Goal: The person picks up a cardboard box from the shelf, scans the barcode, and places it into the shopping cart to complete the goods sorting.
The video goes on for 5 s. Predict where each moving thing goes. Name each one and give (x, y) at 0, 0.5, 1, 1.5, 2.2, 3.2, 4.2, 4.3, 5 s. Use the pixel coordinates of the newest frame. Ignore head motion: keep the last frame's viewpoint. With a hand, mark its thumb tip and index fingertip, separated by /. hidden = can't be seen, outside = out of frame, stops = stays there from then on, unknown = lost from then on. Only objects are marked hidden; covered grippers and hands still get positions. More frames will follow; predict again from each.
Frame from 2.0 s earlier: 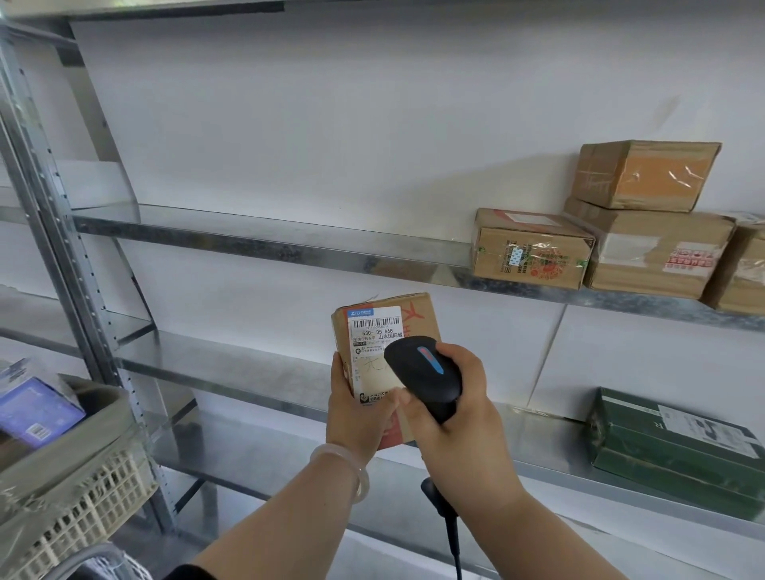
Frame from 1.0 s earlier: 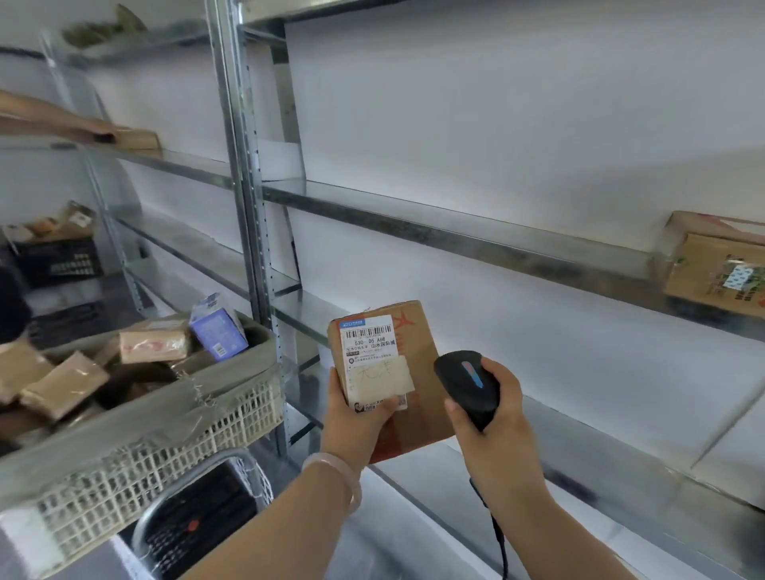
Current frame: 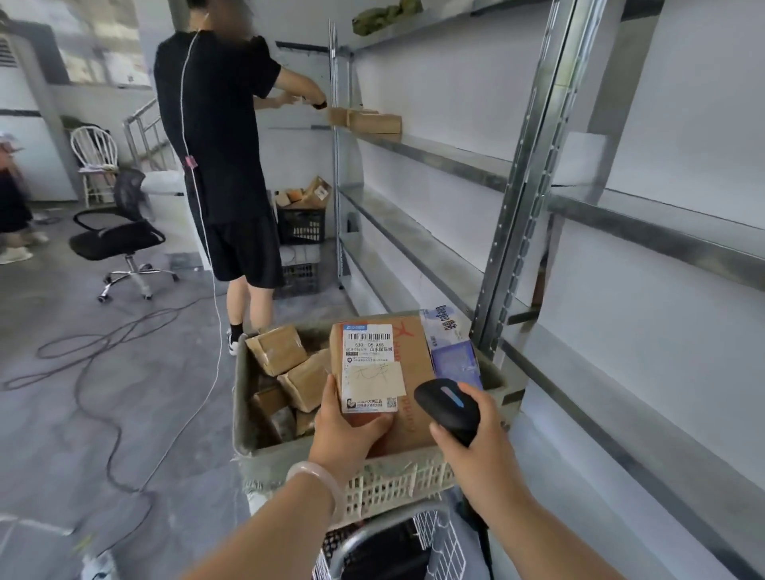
black barcode scanner: (452, 413) (426, 361) (413, 369) (425, 358) (758, 530) hidden hidden hidden hidden
cardboard box with blue and white label: (385, 386) (372, 350) (364, 362) (363, 362) (363, 362) hidden hidden hidden hidden
left hand: (392, 413)/(340, 368) (380, 376)/(333, 343) (363, 392)/(316, 352) (371, 346)/(337, 299) (661, 479)/(644, 388) unknown
right hand: (429, 423)/(455, 387) (412, 376)/(425, 343) (401, 385)/(412, 351) (409, 372)/(426, 338) (714, 525)/outside unknown

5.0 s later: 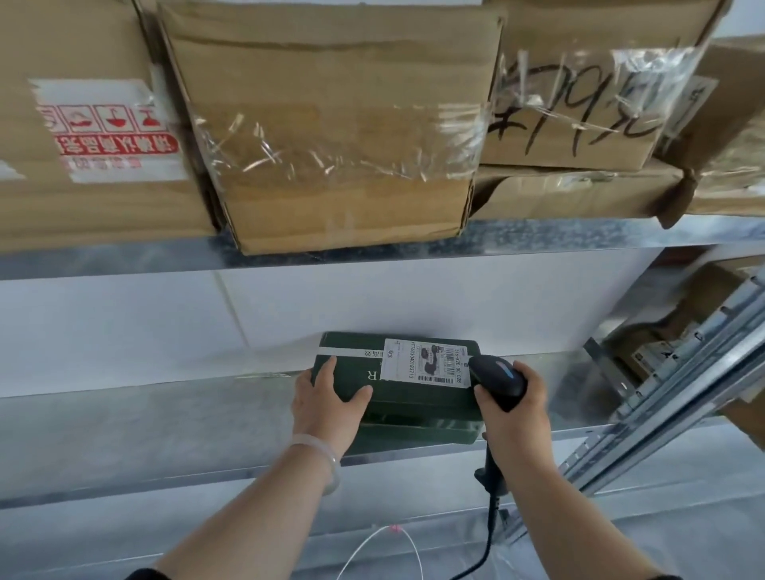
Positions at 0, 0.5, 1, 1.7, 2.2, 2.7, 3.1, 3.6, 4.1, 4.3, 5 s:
black barcode scanner: (501, 384) (474, 407) (417, 423) (359, 381) (345, 375) (329, 377) (306, 385) (239, 403) (120, 512) outside outside
green box with white label: (399, 380) (367, 374) (303, 368) (294, 387) (283, 389) (268, 389) (242, 400) (171, 412) outside outside outside
left hand: (365, 383)/(328, 355) (316, 385)/(289, 365) (237, 378)/(193, 333) (236, 368)/(188, 275) (231, 326)/(173, 268) (227, 348)/(197, 309) (220, 364)/(173, 324) (122, 364)/(86, 345) outside outside outside
right hand: (480, 386)/(511, 365) (452, 409)/(485, 385) (391, 420)/(429, 398) (332, 383)/(361, 342) (320, 376)/(351, 334) (304, 380)/(330, 337) (279, 394)/(304, 345) (221, 424)/(227, 363) (105, 558)/(91, 476) outside/(50, 561) outside

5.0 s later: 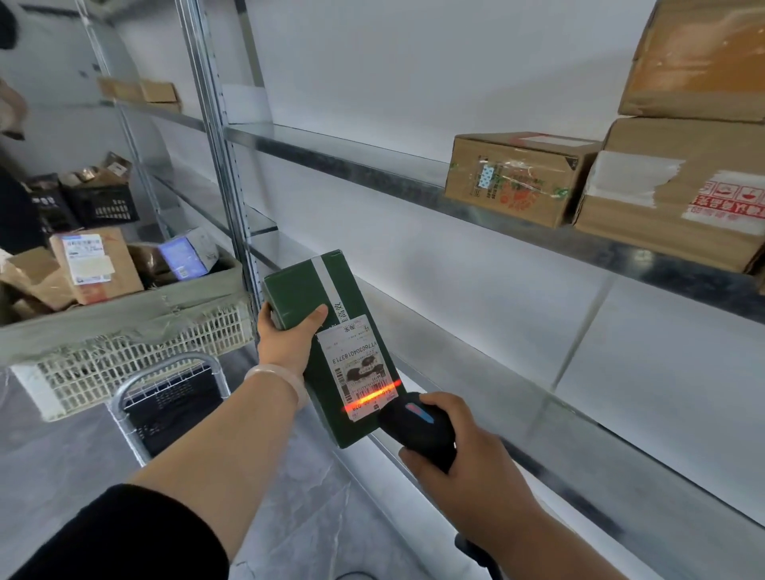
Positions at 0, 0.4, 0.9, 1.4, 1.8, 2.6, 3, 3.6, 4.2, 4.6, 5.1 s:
black barcode scanner: (423, 433) (313, 381) (188, 285) (131, 247) (68, 238) (18, 250) (13, 257) (16, 249) (44, 214) (154, 159) (255, 128)
green box with white label: (333, 347) (267, 335) (181, 323) (126, 287) (46, 276) (28, 291) (21, 294) (14, 289) (15, 283) (15, 283) hidden
left hand: (322, 309)/(277, 299) (243, 292)/(208, 290) (123, 265)/(103, 275) (84, 254)/(65, 247) (8, 246)/outside outside outside outside (30, 223)/(15, 199) (165, 174)/(168, 142) (275, 142)/(294, 98)
right hand: (400, 455)/(418, 404) (295, 401)/(315, 352) (172, 298)/(186, 261) (116, 261)/(127, 233) (54, 250)/(62, 225) (6, 258)/(21, 237) (4, 269)/(14, 245) (8, 262)/(15, 234) (37, 226)/(40, 197) (151, 169)/(152, 134) (256, 140)/(255, 96)

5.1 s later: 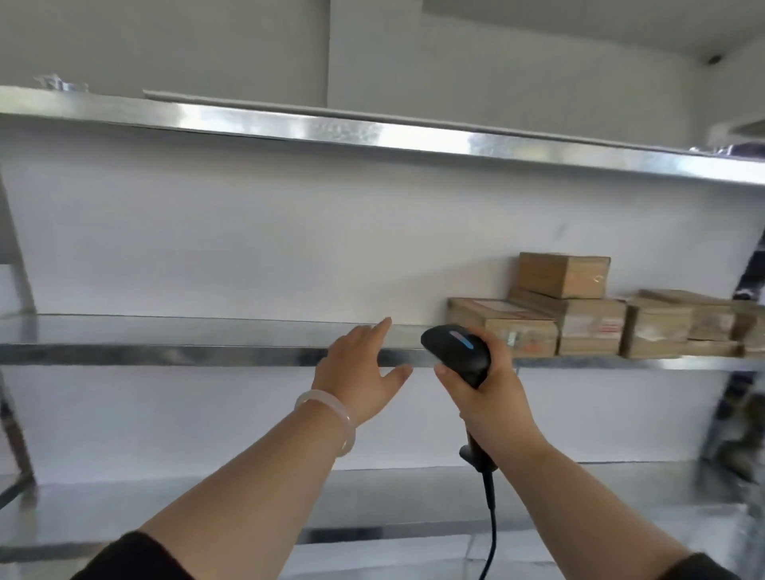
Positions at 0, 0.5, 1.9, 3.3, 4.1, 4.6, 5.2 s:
black barcode scanner: (461, 358) (587, 327) (564, 348) (520, 455) (501, 462) (448, 479) (165, 573)
cardboard box with red stripe: (508, 326) (508, 326) (494, 328) (432, 457) (395, 483) (345, 518) outside
left hand: (410, 359)/(387, 313) (512, 333)/(484, 299) (481, 343)/(449, 322) (409, 438)/(401, 405) (371, 467)/(357, 438) (318, 508)/(299, 477) outside
right hand: (441, 366)/(462, 331) (567, 332)/(591, 303) (540, 366)/(573, 331) (514, 483)/(514, 433) (502, 492)/(490, 441) (448, 508)/(437, 455) outside/(154, 545)

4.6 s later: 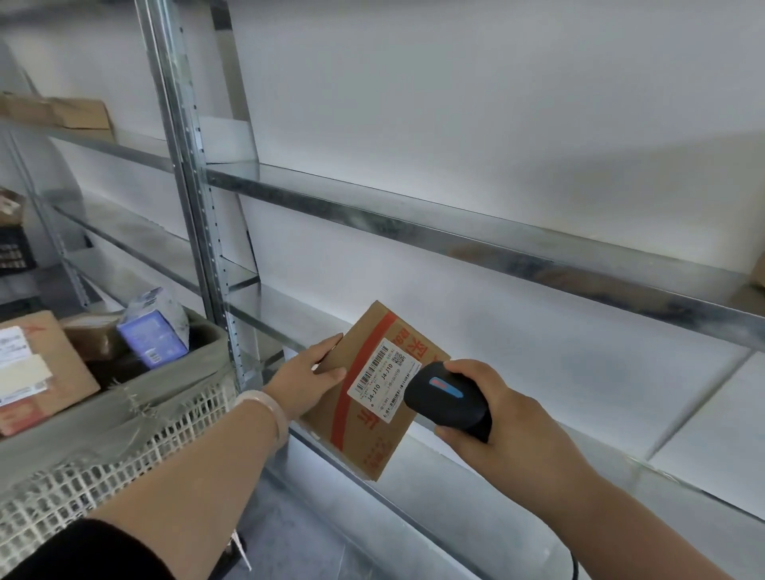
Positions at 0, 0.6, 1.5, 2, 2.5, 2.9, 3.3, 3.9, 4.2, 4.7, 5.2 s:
black barcode scanner: (451, 402) (205, 337) (129, 267) (129, 283) (125, 287) (123, 286) (121, 281) (129, 279) (130, 275) (138, 273) (126, 269)
cardboard box with red stripe: (372, 389) (187, 340) (85, 299) (90, 312) (89, 312) (88, 312) (90, 309) (91, 305) (90, 303) (83, 295) (74, 296)
left hand: (345, 365)/(345, 334) (110, 327)/(94, 315) (54, 278)/(13, 268) (78, 289)/(40, 265) (72, 284)/(42, 264) (82, 292)/(50, 266) (82, 286)/(51, 261) (82, 287)/(59, 267) stops
right hand: (436, 429)/(447, 369) (185, 359)/(202, 316) (113, 275)/(125, 252) (112, 291)/(128, 270) (107, 291)/(123, 275) (103, 291)/(122, 274) (105, 289)/(121, 267) (112, 286)/(129, 265) (114, 284)/(130, 261) (124, 283)/(136, 258) (112, 278)/(126, 255)

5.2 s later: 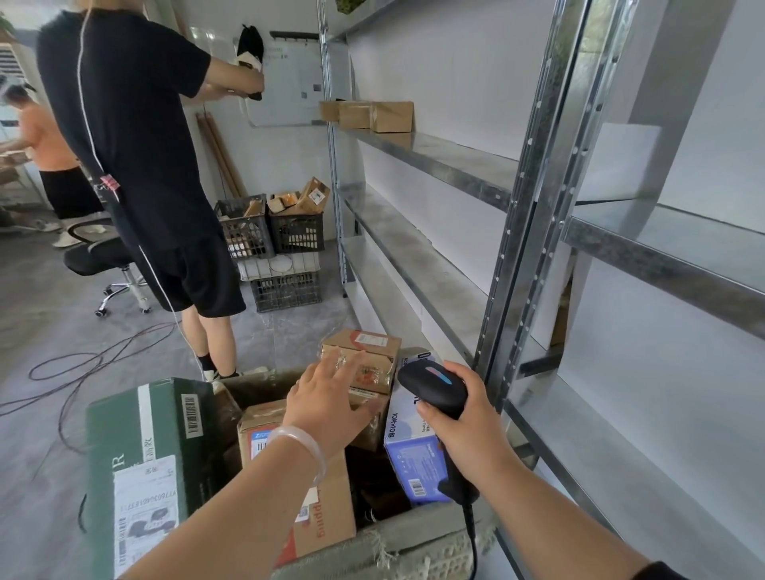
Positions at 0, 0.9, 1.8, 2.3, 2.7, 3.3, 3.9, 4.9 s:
black barcode scanner: (438, 392) (574, 476) hidden hidden hidden hidden hidden hidden
left hand: (380, 395)/(360, 346) (500, 455)/(490, 368) unknown
right hand: (417, 403)/(441, 364) (530, 484)/(594, 442) unknown

